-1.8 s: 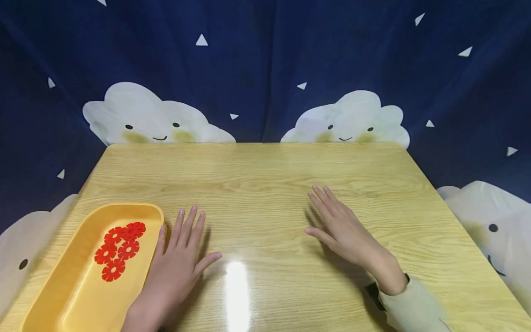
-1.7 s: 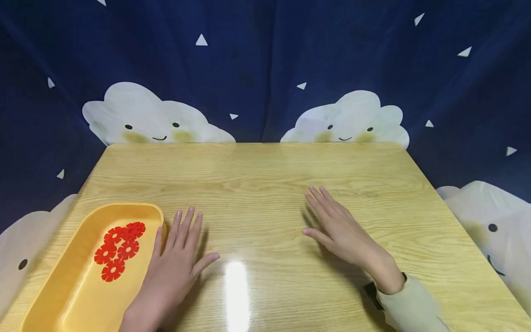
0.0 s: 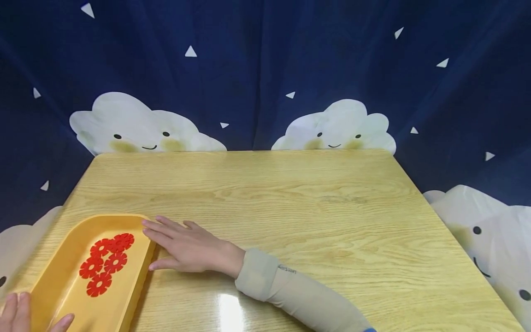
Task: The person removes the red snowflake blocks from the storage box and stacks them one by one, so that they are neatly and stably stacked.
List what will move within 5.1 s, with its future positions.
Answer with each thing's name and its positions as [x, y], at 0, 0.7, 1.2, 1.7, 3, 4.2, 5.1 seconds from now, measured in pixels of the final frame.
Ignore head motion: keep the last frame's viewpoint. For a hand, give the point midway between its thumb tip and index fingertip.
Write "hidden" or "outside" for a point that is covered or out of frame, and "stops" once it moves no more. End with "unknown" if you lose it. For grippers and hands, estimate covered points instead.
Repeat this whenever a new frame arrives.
yellow plastic storage box: [91, 276] [111, 272] [137, 264] [167, 249] [237, 216] [270, 211] [271, 213]
right hand: [148, 248] [169, 243] [193, 238] [221, 234] unknown

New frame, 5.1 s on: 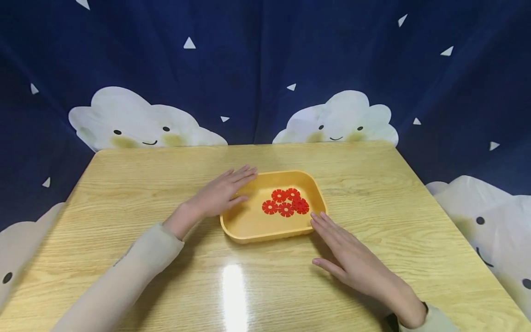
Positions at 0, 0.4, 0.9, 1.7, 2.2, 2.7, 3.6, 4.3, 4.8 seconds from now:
red snowflake block: [270, 207] [270, 207] [270, 207] [270, 205] [248, 190] [179, 205] [162, 217] stops
left hand: [256, 186] [269, 205] [273, 208] [276, 206] [251, 190] [183, 204] [164, 217] [193, 195] [252, 189]

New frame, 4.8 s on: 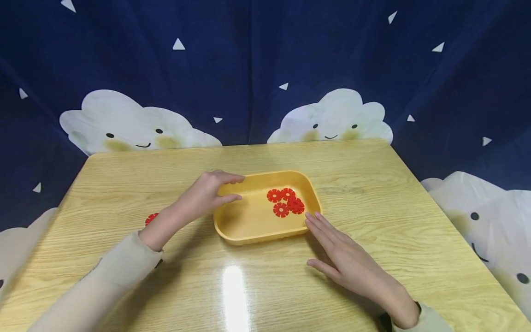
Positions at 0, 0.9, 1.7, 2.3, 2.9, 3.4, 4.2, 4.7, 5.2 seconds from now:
red snowflake block: [281, 209] [281, 209] [281, 210] [283, 209] [283, 210] [278, 204] [226, 197] [178, 199] [154, 218]
left hand: [245, 189] [283, 208] [283, 208] [285, 208] [284, 209] [278, 201] [227, 198] [177, 202] [153, 219]

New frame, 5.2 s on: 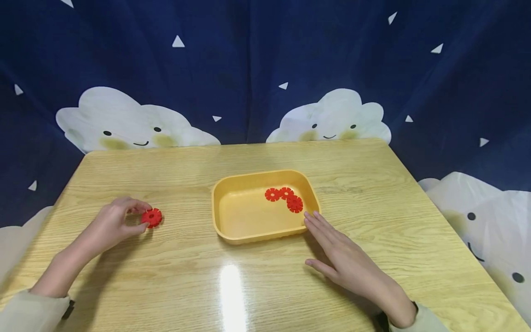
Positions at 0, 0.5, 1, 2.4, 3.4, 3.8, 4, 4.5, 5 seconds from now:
left hand: [152, 218] [153, 221] [154, 218] [273, 195] [297, 202] [298, 203] [297, 203] [298, 207] [294, 202]

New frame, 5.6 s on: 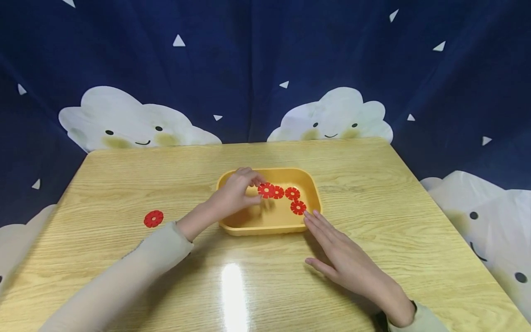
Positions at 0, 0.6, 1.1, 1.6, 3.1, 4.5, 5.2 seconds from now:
red snowflake block: [266, 190] [216, 194] [175, 203] [155, 215] hidden [154, 219] [154, 219]
left hand: [265, 190] [214, 195] [172, 205] [153, 216] [191, 207] [298, 200] [302, 207]

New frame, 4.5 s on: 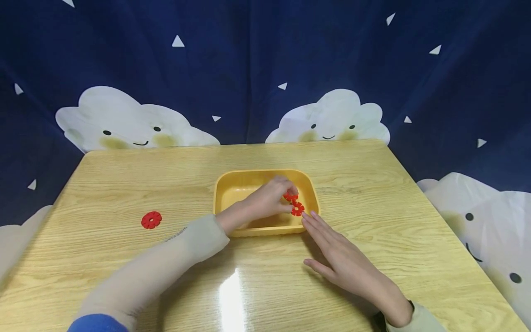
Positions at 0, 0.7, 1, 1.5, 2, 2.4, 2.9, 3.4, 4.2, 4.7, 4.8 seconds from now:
red snowflake block: [297, 208] [297, 208] [297, 208] [297, 209] [297, 209] [294, 208] [287, 200] [260, 193] [192, 196] [157, 209] [156, 212]
left hand: [296, 201] [300, 208] [300, 209] [300, 210] [300, 210] [297, 208] [292, 201] [265, 193] [195, 197] [161, 210] [159, 213]

